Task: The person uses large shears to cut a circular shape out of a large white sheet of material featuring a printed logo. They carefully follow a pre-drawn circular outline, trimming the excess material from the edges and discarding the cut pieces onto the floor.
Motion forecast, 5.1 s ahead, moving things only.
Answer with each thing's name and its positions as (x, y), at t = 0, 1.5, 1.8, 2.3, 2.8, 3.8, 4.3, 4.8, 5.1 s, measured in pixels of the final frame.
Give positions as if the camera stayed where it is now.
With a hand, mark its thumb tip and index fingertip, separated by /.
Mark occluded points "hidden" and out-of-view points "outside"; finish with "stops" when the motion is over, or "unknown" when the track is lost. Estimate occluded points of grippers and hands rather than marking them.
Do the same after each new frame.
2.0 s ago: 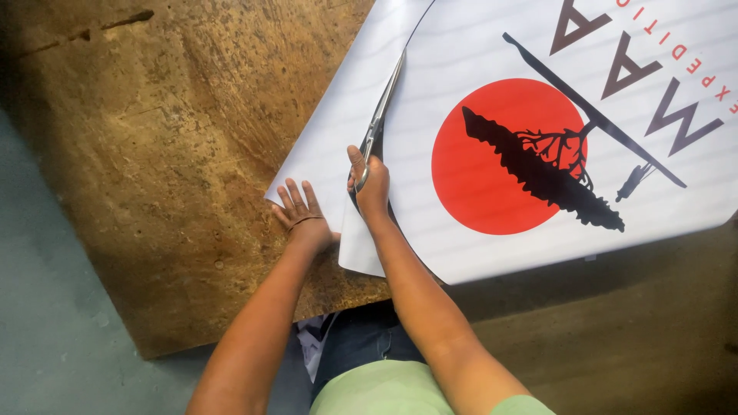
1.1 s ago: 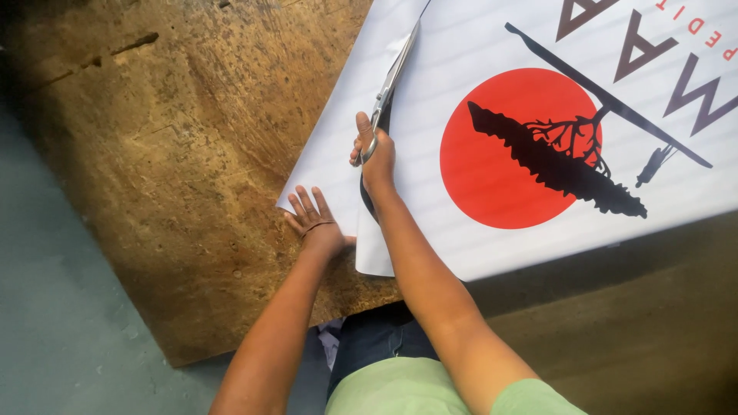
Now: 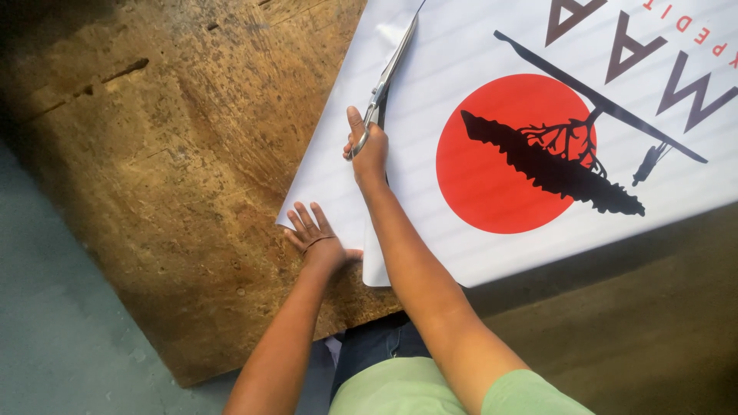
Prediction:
large metal shears: (379, 92) (384, 57) (382, 55) (385, 58) (392, 102) (517, 322) (597, 339) (662, 409) (593, 362)
white sheet offcut: (329, 173) (331, 183) (333, 183) (334, 182) (341, 172) (323, 126) (417, 207) (506, 283) (556, 327)
left hand: (366, 256)/(312, 205) (367, 257)/(312, 205) (367, 256)/(312, 205) (369, 257)/(313, 205) (368, 258)/(313, 204) (318, 203)/(319, 199) unknown
right hand: (350, 106)/(351, 136) (354, 62)/(347, 94) (354, 62)/(348, 94) (357, 66)/(351, 97) (379, 114)/(380, 141) (503, 345)/(509, 363) (578, 363)/(577, 374) outside (574, 368)/(568, 376)

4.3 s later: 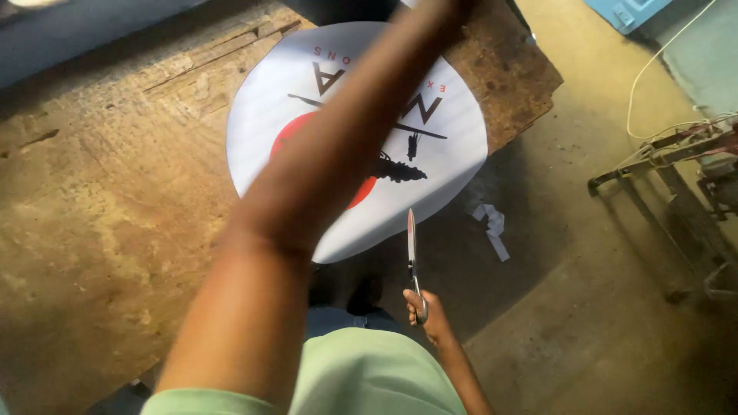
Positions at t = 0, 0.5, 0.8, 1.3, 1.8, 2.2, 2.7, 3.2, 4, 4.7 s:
large metal shears: (413, 267) (480, 313) (454, 319) (441, 290) (427, 286) (436, 282) (442, 259) (465, 289) (489, 311) (494, 249)
white sheet with printed logo: (375, 144) (375, 144) (375, 144) (316, 143) (236, 124) (251, 170) (276, 194) (294, 216) stops
white sheet offcut: (336, 261) (425, 310) (465, 333) stops
right hand: (406, 293)/(412, 305) (442, 336)/(444, 354) (441, 330)/(439, 340) (432, 299)/(434, 310) (421, 306)/(426, 320) (433, 303)/(441, 314) (440, 281)/(447, 289) (469, 311)/(480, 319) (492, 330)/(503, 339) (484, 273)/(493, 284)

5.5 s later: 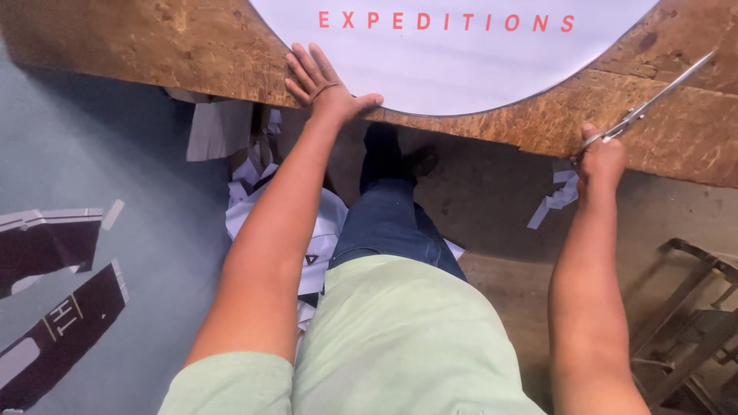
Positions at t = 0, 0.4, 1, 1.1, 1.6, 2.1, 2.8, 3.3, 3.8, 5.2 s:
large metal shears: (631, 119) (630, 115) (627, 115) (628, 115) (632, 114) (630, 121) (630, 126) (629, 123) (629, 122) (675, 1)
white sheet with printed logo: (444, 40) (444, 40) (444, 40) (444, 40) (444, 40) (444, 40) (444, 40) (444, 40) (444, 40) outside
left hand: (382, 98)/(310, 47) (382, 100)/(308, 47) (379, 99)/(309, 47) (379, 100)/(309, 47) (377, 101)/(308, 48) (376, 111)/(309, 58) (377, 115)/(309, 62) (379, 105)/(310, 49) (372, 95)/(309, 32) outside
right hand: (586, 123)/(586, 141) (568, 120)/(580, 139) (561, 126)/(585, 143) (563, 126)/(584, 143) (561, 127)/(580, 140) (565, 135)/(581, 151) (562, 138)/(582, 156) (562, 136)/(580, 154) (563, 135)/(576, 152) (618, 29)/(625, 37)

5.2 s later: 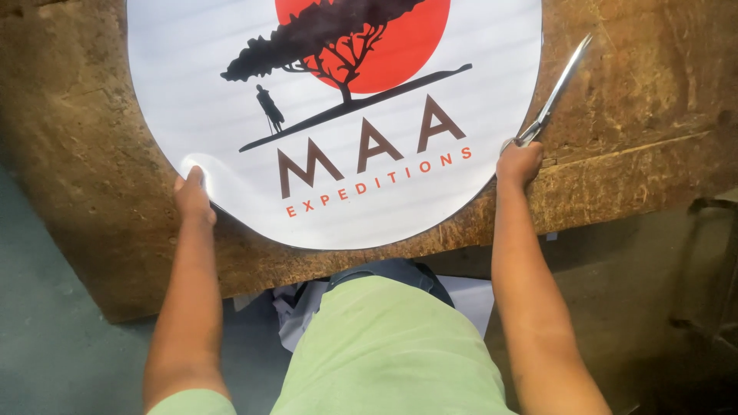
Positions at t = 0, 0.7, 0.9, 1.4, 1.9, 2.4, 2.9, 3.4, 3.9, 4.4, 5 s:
large metal shears: (543, 118) (549, 116) (547, 118) (548, 126) (542, 117) (549, 155) (465, 277) (450, 312) (439, 311) (416, 295) (420, 297)
white sheet with printed logo: (340, 92) (342, 93) (352, 100) (348, 97) (331, 97) (348, 103) (374, 132) (384, 176) (397, 189) (397, 192) (399, 206)
left hand: (197, 171)/(186, 174) (203, 178)/(192, 181) (210, 192)/(207, 192) (220, 196)/(217, 199) (216, 202)/(212, 205) (223, 182)/(221, 183) (346, 245)/(346, 244) (387, 247)/(388, 249) (390, 247)/(390, 252) (380, 249)/(386, 255) (397, 260)/(403, 267)
right hand: (512, 145)/(520, 147) (513, 152)/(517, 152) (513, 153)/(518, 154) (513, 149)/(517, 147) (506, 148)/(512, 144) (516, 177)/(516, 176) (457, 303)/(458, 314) (451, 342)/(456, 343) (438, 339)/(444, 340) (411, 322)/(416, 327) (416, 325)/(423, 327)

